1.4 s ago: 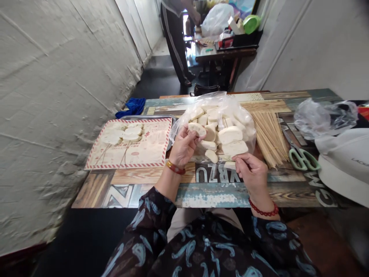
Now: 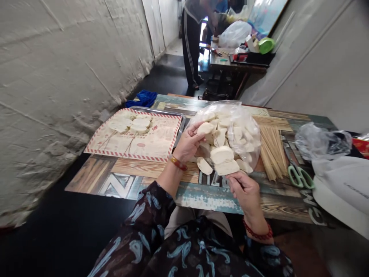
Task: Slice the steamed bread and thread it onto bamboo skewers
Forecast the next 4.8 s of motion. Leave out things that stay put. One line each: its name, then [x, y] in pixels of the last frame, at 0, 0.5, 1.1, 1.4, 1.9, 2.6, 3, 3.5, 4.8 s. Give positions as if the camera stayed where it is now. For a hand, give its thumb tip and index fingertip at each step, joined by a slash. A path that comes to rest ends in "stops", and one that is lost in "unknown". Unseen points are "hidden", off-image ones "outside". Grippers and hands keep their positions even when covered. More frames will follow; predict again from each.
bamboo skewer with bread slices: [224, 162] [221, 162] [220, 162] [220, 162] [220, 161] [220, 160] [219, 159] [220, 159] [213, 153]
oval steamed bread slice: [205, 129] [208, 130] [208, 131] [207, 131] [210, 133] [215, 136] [213, 136] [213, 139] [208, 136]
left hand: [208, 133]/[206, 122] [208, 133]/[210, 125] [207, 130]/[209, 126] [207, 130]/[208, 125] [210, 132]/[211, 128] [213, 135]/[216, 132] [212, 135]/[213, 135] [215, 138]/[218, 137] [217, 148]/[221, 145]
right hand: [228, 178]/[225, 180] [226, 177]/[222, 179] [226, 176]/[222, 178] [226, 177]/[222, 179] [226, 176]/[221, 179] [224, 174]/[220, 177] stops

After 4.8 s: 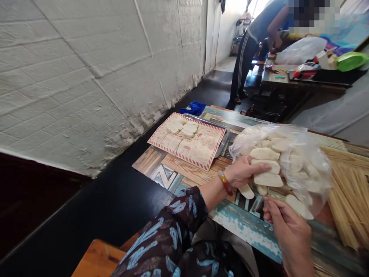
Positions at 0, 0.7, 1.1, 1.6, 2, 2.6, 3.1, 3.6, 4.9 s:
bamboo skewer with bread slices: [267, 174] [266, 169] [264, 170] [270, 172] [266, 168] [266, 167] [262, 168] [262, 168] [270, 165]
oval steamed bread slice: [265, 154] [266, 150] [263, 151] [269, 153] [267, 149] [266, 148] [260, 149] [261, 149] [270, 145]
left hand: [277, 170]/[278, 169] [272, 152]/[277, 157] [278, 163]/[279, 163] [283, 175]/[279, 169] [284, 171]/[278, 165] [284, 169]/[279, 165] [273, 152]/[272, 153] [275, 154]/[274, 155] [285, 173]/[279, 166]

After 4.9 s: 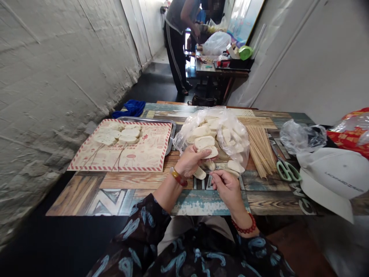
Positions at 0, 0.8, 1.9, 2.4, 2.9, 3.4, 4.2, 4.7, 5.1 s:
bamboo skewer with bread slices: [207, 148] [225, 139] [138, 141] hidden hidden hidden hidden [120, 153] [119, 155]
oval steamed bread slice: [201, 132] [223, 121] [160, 102] [66, 72] [93, 64] [113, 74] [125, 109] [142, 131] [141, 133]
left hand: [214, 152]/[214, 147] [224, 162]/[225, 162] [180, 151]/[180, 155] [117, 132]/[117, 138] [133, 127]/[131, 131] [139, 133]/[136, 136] [123, 150]/[123, 154] [137, 152]/[140, 155] [136, 155]/[139, 155]
right hand: [213, 174]/[210, 177] [220, 166]/[216, 167] [213, 170]/[211, 164] [153, 194]/[148, 195] [167, 151]/[163, 141] [135, 149]/[138, 145] [146, 171]/[140, 167] [152, 172]/[146, 169] [152, 172]/[146, 169]

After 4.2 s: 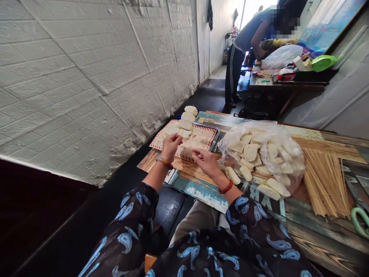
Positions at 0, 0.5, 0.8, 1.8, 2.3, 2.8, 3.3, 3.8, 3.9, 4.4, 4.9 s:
bamboo skewer with bread slices: [187, 122] [191, 135] stops
oval steamed bread slice: [191, 111] [194, 128] [194, 130] [193, 130] hidden hidden hidden hidden hidden hidden hidden
bamboo skewer with bread slices: [173, 129] [173, 129] [173, 129] [173, 130] [187, 119] [182, 99] [184, 98] [186, 131] [185, 132] [184, 129] [184, 129]
left hand: [183, 138]/[182, 141] [188, 143]/[189, 146] [186, 145]/[188, 146] [174, 143]/[174, 145] [181, 133]/[182, 137] [177, 119]/[177, 123] [178, 119]/[178, 123] [188, 141]/[189, 143] [188, 143]/[189, 144] [165, 140]/[163, 139] [166, 137]/[166, 138]

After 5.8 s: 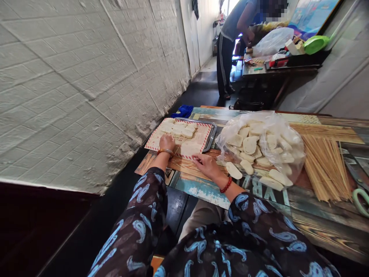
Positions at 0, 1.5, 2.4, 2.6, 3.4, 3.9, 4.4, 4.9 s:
bamboo skewer: hidden hidden [336, 158] [349, 153] [313, 154] [333, 155] [333, 156] [332, 161]
left hand: [172, 138]/[172, 138] [264, 173]/[264, 173] [249, 145]/[248, 149] [245, 142]/[245, 147] [251, 144]/[250, 147] [250, 142]/[247, 146] [248, 142]/[246, 147] [246, 141]/[244, 144]
right hand: [195, 161]/[191, 158] [312, 172]/[320, 164] [332, 164]/[338, 172] [345, 165]/[342, 177] [314, 158]/[302, 161] [336, 163]/[332, 168] [338, 165]/[331, 164] [338, 169]/[334, 167]

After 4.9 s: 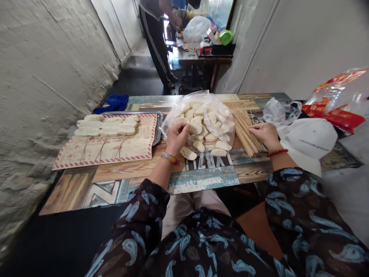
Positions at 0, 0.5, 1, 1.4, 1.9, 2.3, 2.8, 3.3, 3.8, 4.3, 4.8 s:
bamboo skewer: [247, 126] [235, 117] [216, 107] [216, 112] [198, 143] [200, 148] stops
left hand: [190, 125]/[190, 129] [190, 128]/[188, 119] [198, 130]/[196, 124] [193, 121]/[188, 115] [185, 125]/[183, 114] [183, 123]/[183, 118] [185, 123]/[186, 121] [186, 123]/[187, 124] [189, 126]/[190, 123] [191, 127]/[192, 123] [192, 129]/[193, 120]
right hand: [250, 130]/[248, 130] [240, 124]/[237, 122] [221, 126]/[216, 125] [221, 129]/[215, 127] [206, 152]/[200, 146] [206, 158]/[201, 152] [206, 160]/[201, 152] [206, 161]/[201, 154] [208, 160]/[203, 153] stops

